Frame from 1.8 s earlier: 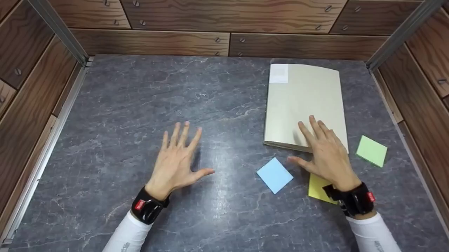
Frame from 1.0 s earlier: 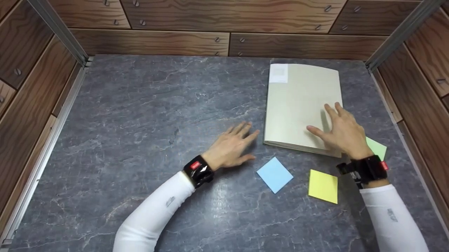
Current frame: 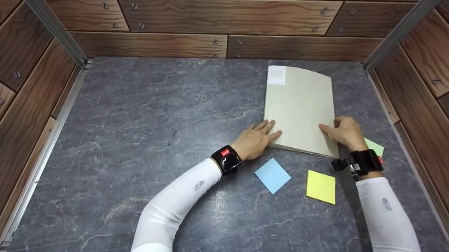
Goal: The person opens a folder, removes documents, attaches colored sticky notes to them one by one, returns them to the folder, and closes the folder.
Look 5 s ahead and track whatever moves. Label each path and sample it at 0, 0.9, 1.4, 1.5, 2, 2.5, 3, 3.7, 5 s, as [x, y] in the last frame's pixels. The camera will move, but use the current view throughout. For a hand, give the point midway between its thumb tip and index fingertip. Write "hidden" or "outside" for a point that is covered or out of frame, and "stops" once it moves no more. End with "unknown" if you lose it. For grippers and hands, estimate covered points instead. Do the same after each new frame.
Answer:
beige folder: [300, 110] [288, 110] [275, 111] [272, 110] [259, 111] [246, 112] [242, 112] [245, 110] [239, 106]
left hand: [279, 140] [266, 139] [254, 141] [252, 141] [241, 144] [229, 148] [227, 149] [248, 147] [261, 133]
right hand: [332, 126] [318, 131] [306, 131] [303, 131] [291, 132] [280, 133] [277, 126] [283, 124] [280, 114]

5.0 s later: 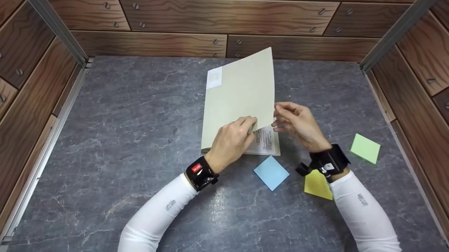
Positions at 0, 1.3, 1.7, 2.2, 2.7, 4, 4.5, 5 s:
beige folder: [239, 104] [204, 110] [202, 108] [200, 109] [200, 111] [199, 112] stops
left hand: [260, 130] [195, 112] [164, 114] [149, 120] [140, 129] [192, 127] [196, 130] [195, 133]
right hand: [279, 112] [269, 145] stops

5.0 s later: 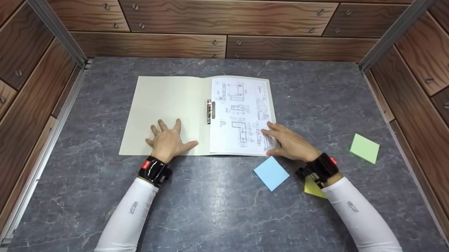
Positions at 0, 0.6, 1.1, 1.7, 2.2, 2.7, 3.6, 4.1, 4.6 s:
right hand: [269, 144] [246, 137] [227, 134] [223, 134] [224, 130] [215, 119] stops

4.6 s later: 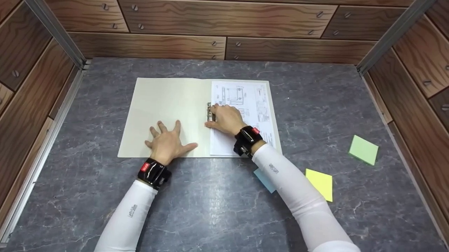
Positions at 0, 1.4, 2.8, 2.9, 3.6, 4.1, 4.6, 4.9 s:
right hand: [215, 124] [212, 116] [214, 104] [214, 103] [212, 96] [213, 96] [221, 91] [236, 88]

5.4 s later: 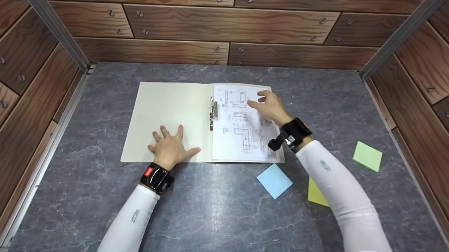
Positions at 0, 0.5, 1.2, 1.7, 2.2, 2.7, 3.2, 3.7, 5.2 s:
beige folder: [202, 121] [202, 121] [202, 121] [202, 121] [202, 121] [202, 121] [203, 120] [203, 121] [175, 115]
stack of white technical drawing sheets: [244, 121] [244, 121] [243, 122] [244, 123] [246, 125] [251, 125] [260, 126] [270, 127] [278, 131]
right hand: [259, 102] [273, 111] [275, 117] [272, 116] [271, 121] [278, 120] [287, 121] [294, 122] [297, 126]

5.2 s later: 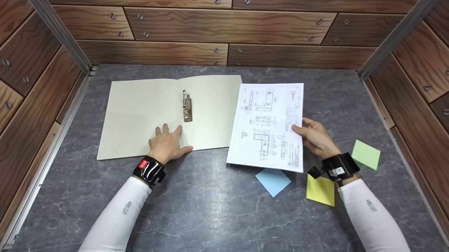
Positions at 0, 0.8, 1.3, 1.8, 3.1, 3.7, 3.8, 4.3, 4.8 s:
beige folder: [175, 115] [152, 107] [139, 106] [130, 101] stops
stack of white technical drawing sheets: [269, 125] [263, 128] [261, 129] [260, 129] [253, 131] [239, 143] [237, 146] [228, 150] [216, 157]
left hand: [194, 140] [171, 132] [154, 132] [147, 126] [169, 123] [205, 140] [207, 143] [201, 151] [193, 158]
right hand: [295, 125] [290, 128] [289, 129] [287, 129] [283, 131] [269, 143] [267, 144] [263, 149] [262, 152]

